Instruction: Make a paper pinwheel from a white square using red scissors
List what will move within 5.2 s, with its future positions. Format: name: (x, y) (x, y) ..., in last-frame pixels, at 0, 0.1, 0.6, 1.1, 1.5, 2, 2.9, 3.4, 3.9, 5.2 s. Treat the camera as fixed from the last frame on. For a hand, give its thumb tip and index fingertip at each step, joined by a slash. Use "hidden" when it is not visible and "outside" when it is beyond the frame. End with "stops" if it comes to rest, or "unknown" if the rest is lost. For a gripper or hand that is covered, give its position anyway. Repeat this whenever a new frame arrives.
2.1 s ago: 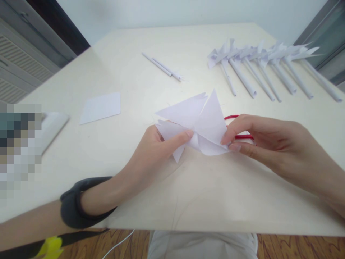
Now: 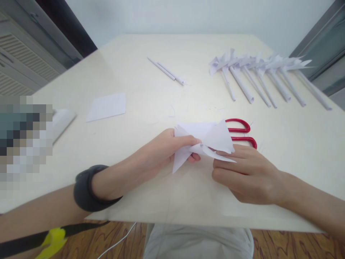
white paper pinwheel head: (203, 142) (202, 141) (200, 140) (203, 141) (203, 142) (203, 143) (204, 146) (203, 145) (202, 143) (195, 134)
left hand: (204, 141)/(203, 149) (203, 141)/(202, 148) (201, 138)/(197, 147) (203, 143)/(202, 153) (205, 146)/(205, 152) (205, 146)/(206, 158) (205, 148)/(208, 157) (205, 147)/(202, 161) (203, 145)/(205, 157) (194, 134)/(190, 144)
right hand: (220, 168)/(226, 184) (221, 170)/(228, 186) (231, 184)/(244, 204) (223, 173)/(237, 193) (219, 174)/(229, 193) (234, 171)/(232, 193) (225, 175)/(229, 197) (234, 173)/(229, 192) (238, 159)/(239, 174) (222, 155)/(219, 151)

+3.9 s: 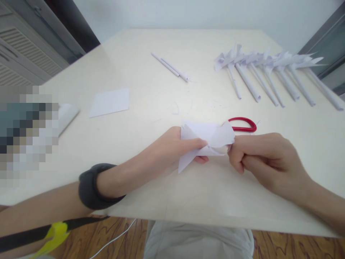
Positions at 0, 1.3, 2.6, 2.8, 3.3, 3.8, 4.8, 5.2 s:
white paper pinwheel head: (208, 142) (201, 131) (190, 118) (186, 116) (187, 122) (189, 127) (191, 122) (190, 121)
left hand: (209, 143)/(210, 155) (199, 132)/(194, 142) (182, 121)/(169, 130) (183, 118)/(174, 126) unknown
right hand: (245, 159)/(246, 174) (229, 155)/(225, 150) unknown

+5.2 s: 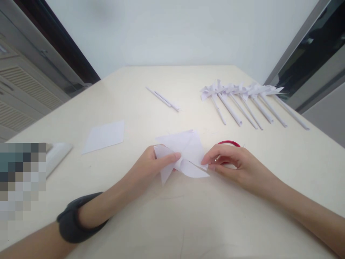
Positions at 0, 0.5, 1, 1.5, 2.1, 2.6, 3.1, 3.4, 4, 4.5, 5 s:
white paper pinwheel head: (184, 154) (187, 160) (194, 178) stops
left hand: (181, 155)/(178, 162) (185, 162)/(179, 167) (194, 175)/(200, 178) (201, 175)/(193, 185) (197, 180)/(191, 187) (194, 179)/(191, 182) (193, 180)/(190, 185) (194, 180)/(193, 184) (194, 178)/(189, 182) (193, 178)/(193, 180) (191, 177)/(191, 178)
right hand: (216, 166)/(206, 167) (214, 167)/(209, 173) (203, 176)/(198, 172) (202, 176)/(199, 172) (203, 177)/(195, 176) (207, 172)/(203, 175) (204, 177)/(202, 180) (204, 178)/(203, 181) (219, 156)/(214, 152) (213, 161)/(216, 159) (218, 160)/(218, 165)

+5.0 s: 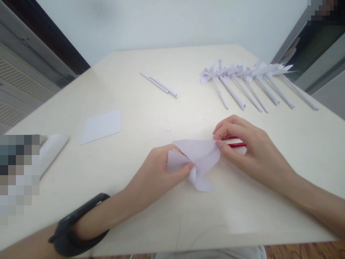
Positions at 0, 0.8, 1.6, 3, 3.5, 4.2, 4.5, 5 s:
left hand: (192, 162)/(192, 163) (188, 162)/(192, 160) (188, 157)/(187, 162) (188, 158)/(187, 162) (187, 157)/(189, 159) (191, 160)/(194, 160) (191, 162)/(195, 165) (191, 165)/(198, 169)
right hand: (220, 144)/(220, 149) (219, 146)/(221, 148) (217, 146)/(218, 145) (220, 147)/(218, 147) (213, 154)/(221, 155) (205, 160)/(206, 151) (212, 163)/(210, 165) (213, 165)/(192, 164)

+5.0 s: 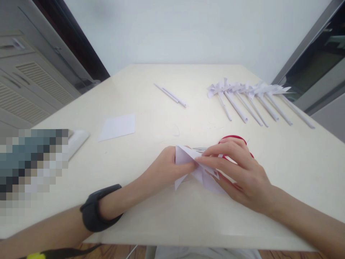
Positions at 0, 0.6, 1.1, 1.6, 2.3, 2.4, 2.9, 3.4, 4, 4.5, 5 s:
left hand: (198, 165)/(204, 169) (198, 162)/(200, 167) (198, 163)/(195, 170) (199, 162)/(190, 171) (200, 163)/(191, 172) (201, 163)/(193, 172) (201, 166)/(197, 171) (197, 162)/(199, 166) (199, 163)/(195, 170) (198, 163)/(200, 168) (199, 161)/(198, 165)
right hand: (218, 166)/(201, 162) (217, 163)/(199, 158) (215, 165)/(196, 160) (216, 163)/(197, 156) (215, 163)/(207, 166) (214, 161)/(208, 164) (212, 166)/(207, 166) (215, 166)/(203, 164) (214, 163)/(209, 159) (211, 163)/(212, 166) (206, 161)/(209, 164)

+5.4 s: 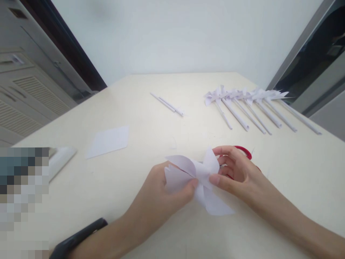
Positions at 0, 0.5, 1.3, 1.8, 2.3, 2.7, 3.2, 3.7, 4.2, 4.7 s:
white paper pinwheel head: (199, 180) (203, 184) (204, 184) (210, 172) (210, 178) (212, 172) (185, 164) (173, 160) stops
left hand: (199, 180)/(197, 181) (200, 187)/(208, 186) (201, 185)/(209, 184) (188, 165)/(198, 172) (210, 202)/(193, 183) (202, 195)/(212, 180) (163, 170)/(176, 167) (148, 177)/(160, 174) (147, 171)/(163, 165) (152, 159)/(152, 161)
right hand: (211, 178)/(211, 159) (207, 182)/(204, 182) (206, 185)/(203, 180) (214, 168)/(212, 171) (212, 176)/(213, 178) (213, 167)/(212, 171) (188, 162)/(196, 169) (177, 159)/(186, 161) (180, 161)/(188, 164) (178, 157)/(182, 161)

